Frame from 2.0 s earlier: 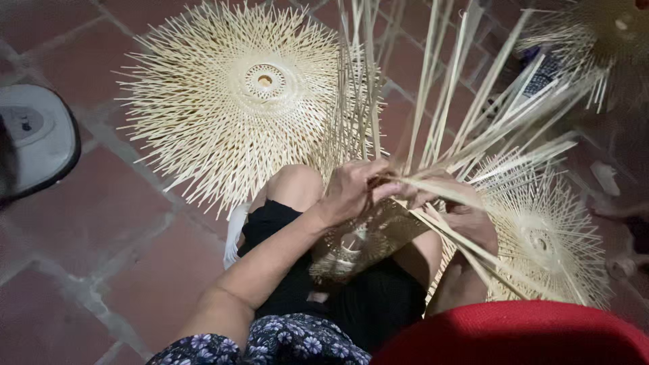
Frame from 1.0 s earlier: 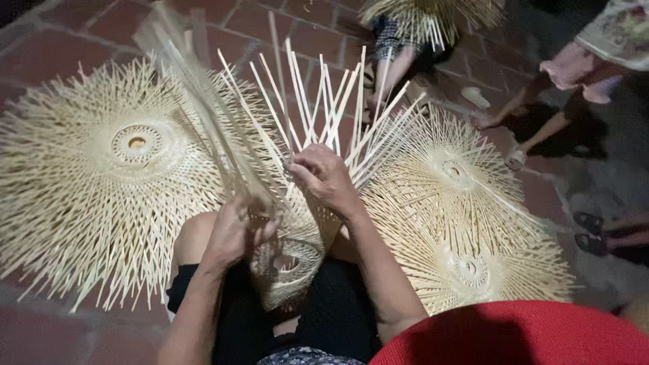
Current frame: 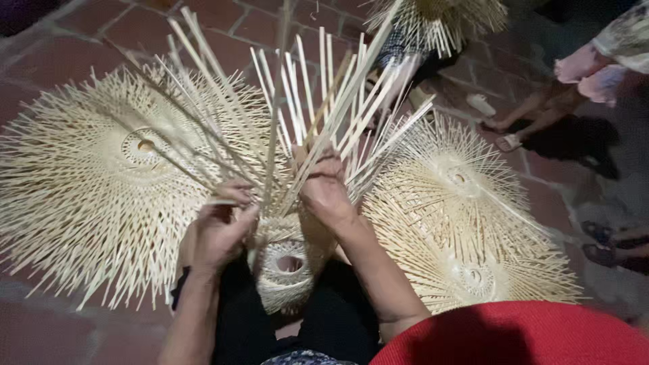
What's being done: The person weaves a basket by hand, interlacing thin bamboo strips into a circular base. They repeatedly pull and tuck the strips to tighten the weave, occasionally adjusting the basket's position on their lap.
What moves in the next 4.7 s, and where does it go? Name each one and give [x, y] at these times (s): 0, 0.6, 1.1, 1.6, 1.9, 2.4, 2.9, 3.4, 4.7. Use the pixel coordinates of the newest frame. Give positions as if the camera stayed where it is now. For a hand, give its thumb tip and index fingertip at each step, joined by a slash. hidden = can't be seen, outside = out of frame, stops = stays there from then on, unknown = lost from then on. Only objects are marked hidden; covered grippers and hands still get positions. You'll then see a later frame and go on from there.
woven bamboo basket base: [290, 248] [277, 257] [274, 250] [265, 258] [272, 255] [277, 254] [272, 257] stops
left hand: [256, 209]/[249, 201] [276, 214]/[268, 199] [268, 211]/[267, 202] [275, 197]/[272, 192] [251, 201]/[264, 199] [274, 215]/[269, 201] [265, 215]/[267, 205] [268, 196]/[261, 192] [257, 213]/[259, 206]
right hand: [324, 146]/[339, 159] [294, 167]/[300, 154] [275, 197]/[268, 178] [304, 209]/[288, 195] [291, 164]/[288, 140] [282, 157]/[284, 146] [269, 191]/[271, 186] [285, 189]/[278, 181] [266, 190]/[267, 182]

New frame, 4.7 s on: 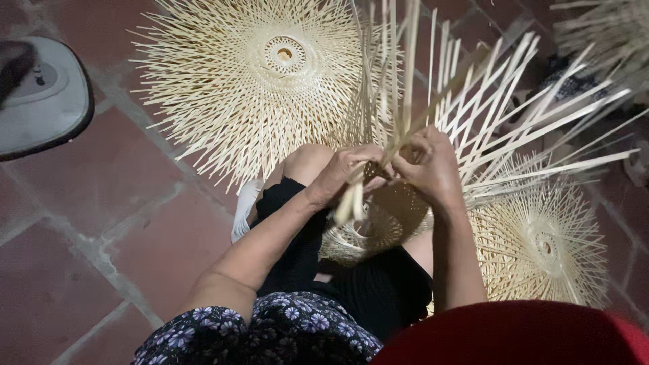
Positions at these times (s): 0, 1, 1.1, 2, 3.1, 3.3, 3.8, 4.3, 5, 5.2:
left hand: [387, 177]/[392, 172] [372, 138]/[369, 113] [377, 139]/[378, 123] [422, 179]/[418, 163] [436, 189]/[443, 174] [417, 193]/[431, 183] [416, 193]/[415, 182] [418, 198]/[425, 187] [427, 193]/[425, 180] [425, 194]/[430, 177]
right hand: [396, 160]/[401, 153] [425, 147]/[431, 149] [442, 152]/[443, 155] [457, 184]/[465, 181] [468, 231]/[463, 216] [462, 190]/[478, 177] [452, 180]/[460, 165] [438, 180]/[445, 171] [463, 187]/[478, 171] [458, 168]/[474, 155]

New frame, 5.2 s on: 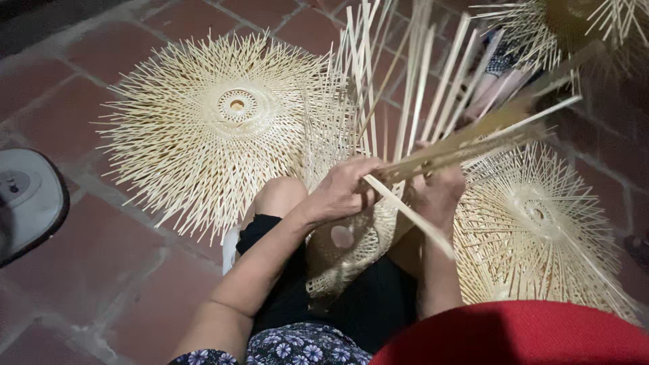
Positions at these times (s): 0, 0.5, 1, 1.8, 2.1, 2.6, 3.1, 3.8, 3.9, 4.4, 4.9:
left hand: [387, 192]/[387, 175] [382, 196]/[386, 185] [390, 172]/[389, 162] [375, 194]/[376, 182] [387, 172]/[387, 167] [377, 190]/[378, 175] [370, 184]/[369, 174] [388, 160]/[379, 157] [375, 158]/[372, 156] [378, 167]/[384, 153] [379, 166]/[379, 156]
right hand: [416, 159]/[426, 144] [370, 183]/[381, 165] [416, 180]/[416, 169] [376, 173]/[378, 160] [423, 204]/[414, 194] [389, 148]/[405, 133] [376, 159]/[383, 158] [413, 192]/[407, 183] [402, 173]/[398, 165] [403, 179]/[399, 171] [394, 141]/[404, 131]

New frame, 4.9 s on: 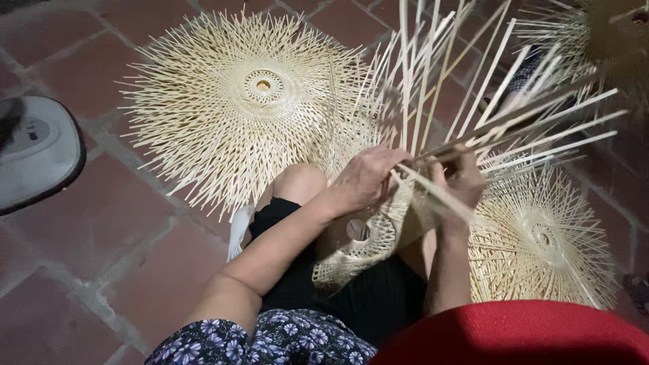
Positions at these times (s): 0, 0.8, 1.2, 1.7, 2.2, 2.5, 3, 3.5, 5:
woven bamboo basket base: [365, 223] [367, 223] [365, 222] [362, 223] [358, 224] [357, 224] [360, 227] [362, 227] [359, 239]
left hand: [410, 173]/[411, 162] [404, 169]/[407, 165] [402, 171]/[397, 161] [392, 158]/[389, 153] [392, 161]/[386, 154] [389, 161]/[385, 157] [395, 156]/[401, 148] [403, 147]/[404, 138] [416, 179]/[414, 179]
right hand: [427, 151]/[440, 142] [421, 149]/[428, 128] [415, 151]/[424, 129] [411, 156]/[411, 154] [403, 157]/[405, 155] [403, 156]/[414, 138] [408, 160]/[416, 160] [413, 162]/[415, 160] [418, 184]/[423, 177]

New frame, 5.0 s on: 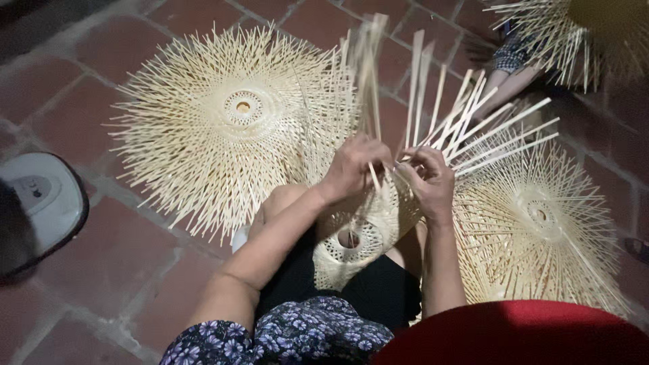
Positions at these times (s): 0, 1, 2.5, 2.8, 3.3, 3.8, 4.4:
woven bamboo basket base: [353, 229] [350, 224] [233, 130] stops
woven bamboo base with long loose strips: [499, 290] [499, 290] [555, 317] [542, 335] [540, 334] [579, 347] outside
left hand: [394, 162]/[392, 163] [382, 158]/[393, 151] [295, 187]/[297, 181] [290, 198]/[291, 192] [282, 208]/[282, 202] [280, 197]/[280, 193] [291, 182]/[293, 176]
right hand: [400, 166]/[403, 158] [416, 190]/[421, 181] [514, 325]/[526, 330] [503, 309]/[509, 313] [522, 294]/[523, 300] [588, 313]/[587, 324] outside

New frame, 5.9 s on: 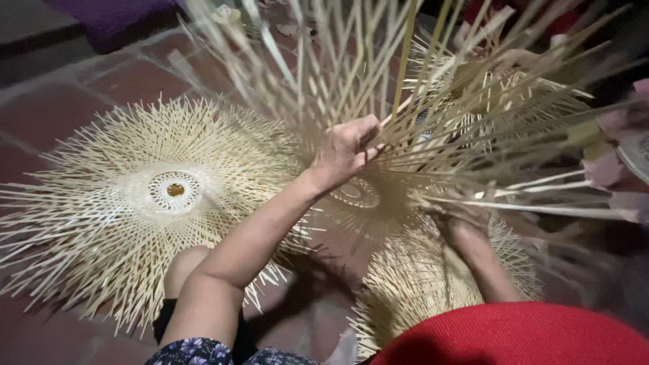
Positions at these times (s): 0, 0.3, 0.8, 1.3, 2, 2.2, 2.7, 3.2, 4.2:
woven bamboo base with long loose strips: [355, 193] [340, 292] [323, 295] stops
left hand: [388, 146]/[371, 142] [357, 222]/[351, 206] [330, 209]/[318, 184] [326, 215]/[320, 214] [339, 228]/[334, 224] [336, 240]/[333, 237] [338, 249]/[338, 242] [342, 228]/[337, 219] [341, 231]/[333, 216]
right hand: [437, 217]/[429, 198] [422, 273]/[417, 259] [409, 282]/[413, 259] [370, 235]/[372, 225] [355, 240]/[362, 231] [345, 237]/[351, 222] [337, 230]/[339, 228] [348, 233]/[347, 227] [359, 222]/[364, 219]

